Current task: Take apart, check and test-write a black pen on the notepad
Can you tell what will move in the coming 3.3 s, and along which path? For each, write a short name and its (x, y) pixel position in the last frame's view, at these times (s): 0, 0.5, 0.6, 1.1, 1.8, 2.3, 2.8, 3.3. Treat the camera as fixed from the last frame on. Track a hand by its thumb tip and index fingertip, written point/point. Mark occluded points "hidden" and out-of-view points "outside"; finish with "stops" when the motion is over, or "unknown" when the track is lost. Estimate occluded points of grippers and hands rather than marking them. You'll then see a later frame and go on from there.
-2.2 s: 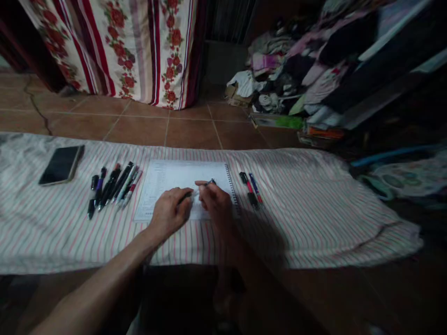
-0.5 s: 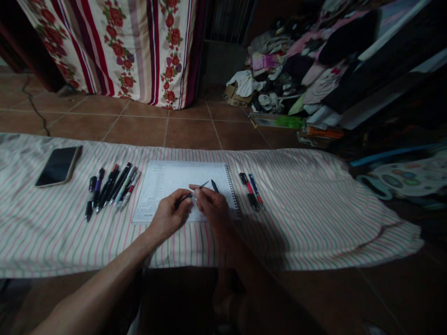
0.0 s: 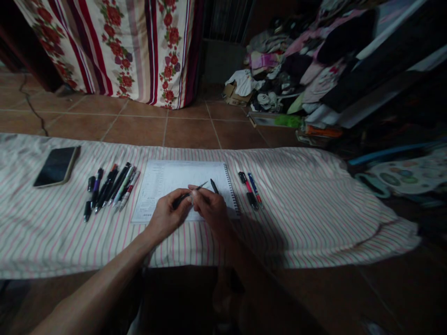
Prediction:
black pen barrel with refill: (182, 197) (178, 195) (179, 195) (181, 198) (182, 198) (185, 200) (183, 200) (170, 195)
black pen grip and tip section: (214, 186) (214, 186) (214, 186) (218, 188) (224, 181) (226, 179) (225, 182) (204, 198)
left hand: (192, 198)/(195, 194) (190, 194)/(189, 196) (190, 194)/(188, 196) (193, 196)/(190, 198) (193, 197)/(191, 199) (194, 199)/(193, 202) (193, 199)/(191, 203) (180, 192)/(177, 197)
right hand: (193, 191)/(187, 187) (222, 181)/(221, 182) (223, 183)/(222, 183) (214, 192)/(215, 186) (219, 181)/(217, 179) (221, 179)/(221, 181) (218, 181)/(218, 181) (195, 200)/(196, 198)

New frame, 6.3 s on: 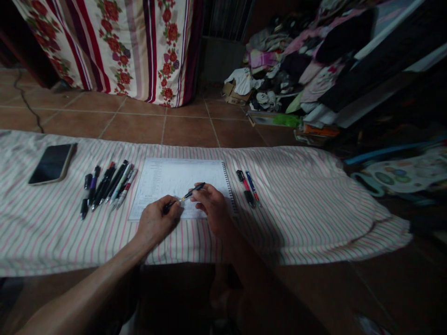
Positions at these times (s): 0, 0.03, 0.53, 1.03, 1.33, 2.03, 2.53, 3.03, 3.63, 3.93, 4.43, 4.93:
black pen grip and tip section: (196, 190) (195, 190) (195, 190) (196, 190) (196, 190) (195, 191) (196, 192) (198, 191) (198, 192) (197, 195) (197, 201) (197, 201)
right hand: (193, 190)/(196, 186) (193, 191)/(195, 186) (192, 192)/(194, 187) (192, 192)/(195, 187) (191, 192)/(194, 188) (190, 196)/(196, 191) (190, 196)/(196, 192) (193, 195)/(198, 190) (194, 196)/(198, 191) (193, 199)/(197, 195) (191, 205)/(190, 202) (191, 200)/(191, 200)

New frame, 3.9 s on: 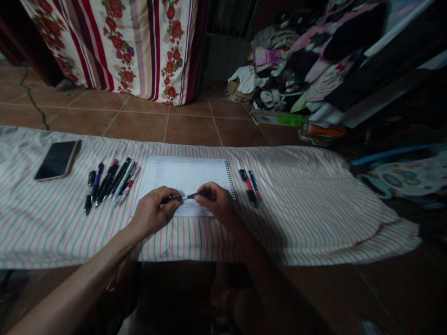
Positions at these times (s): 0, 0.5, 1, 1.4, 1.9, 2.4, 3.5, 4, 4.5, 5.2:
black pen grip and tip section: (200, 194) (199, 199) (199, 199) (198, 201) (195, 203) (195, 205) (198, 192) stops
right hand: (195, 198)/(199, 194) (193, 203)/(192, 200) (193, 199)/(193, 198) (192, 205)/(191, 202) (189, 207)/(188, 196) (189, 202)/(188, 208) (196, 195)/(199, 183) (197, 190)/(198, 187) stops

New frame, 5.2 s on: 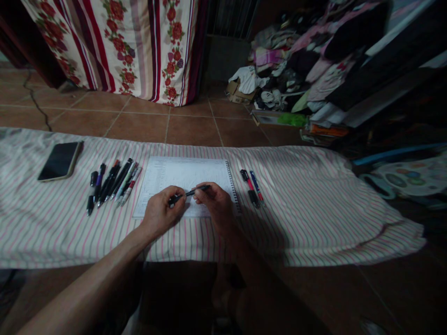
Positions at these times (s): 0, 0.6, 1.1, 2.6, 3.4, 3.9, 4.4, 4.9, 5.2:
black pen barrel with refill: (178, 197) (179, 196) (179, 196) (176, 182) (168, 185) (171, 188) stops
left hand: (184, 198)/(184, 200) (184, 198)/(185, 199) (185, 199)/(186, 197) (175, 190)/(173, 189) (166, 186)/(168, 185) (169, 189)/(171, 187) stops
right hand: (195, 190)/(197, 188) (195, 192)/(200, 179) (198, 190)/(200, 188) (204, 185)/(206, 188) (193, 194)/(198, 190) (196, 192)/(197, 193) (197, 187)/(198, 197) (193, 193)/(197, 186) (195, 193)/(194, 190)

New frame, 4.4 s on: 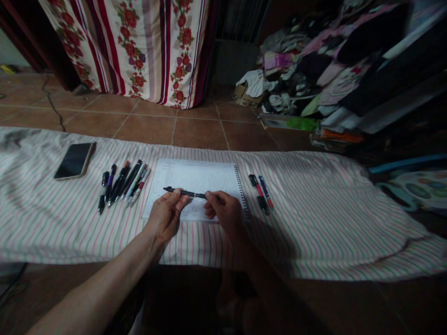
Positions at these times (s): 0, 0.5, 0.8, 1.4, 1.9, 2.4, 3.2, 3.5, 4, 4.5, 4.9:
black pen barrel with refill: (180, 192) (179, 191) (179, 191) (180, 193) (182, 188) (183, 188) (177, 203) (175, 203) (178, 205) stops
black pen grip and tip section: (208, 196) (207, 195) (207, 195) (207, 197) (208, 193) (209, 193) (200, 203) stops
left hand: (179, 192)/(180, 192) (178, 191)/(176, 192) (178, 191)/(177, 191) (179, 193)/(179, 194) (182, 192)/(184, 190) (178, 189)/(179, 191) (183, 209)/(185, 202) (180, 208)/(183, 202) (182, 212)/(188, 202) (183, 213)/(188, 203) (186, 213)/(190, 204)
right hand: (206, 191)/(206, 201) (202, 196)/(205, 190) (204, 197)/(203, 194) (202, 194)/(202, 200) (207, 191)/(206, 194) (208, 191)/(208, 193) (196, 202)/(199, 202) (196, 207)/(195, 203) (198, 200)/(195, 203) (196, 205)/(196, 205) (193, 204)/(195, 210)

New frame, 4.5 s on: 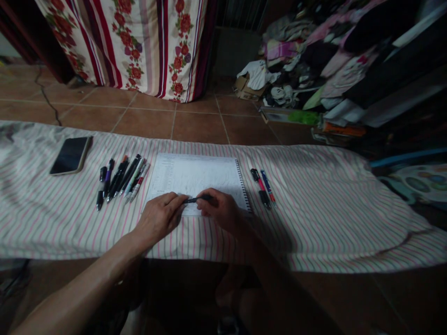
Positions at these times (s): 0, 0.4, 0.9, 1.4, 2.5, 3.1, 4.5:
black pen barrel with refill: (179, 201) (178, 201) (182, 196) (192, 197) stops
black pen grip and tip section: (201, 199) (200, 200) (200, 187) (210, 187) (210, 183) stops
left hand: (184, 208)/(188, 198) (187, 208)/(191, 199) (189, 196)/(191, 196) (199, 199)/(203, 200) (203, 196)/(204, 199) (203, 195)/(204, 194) (203, 194)/(201, 197)
right hand: (198, 201)/(197, 200) (194, 199)/(196, 205) (201, 191)/(199, 181) (208, 185)/(210, 187) (207, 187)/(210, 176) (206, 186)/(208, 181) (211, 181)/(208, 175)

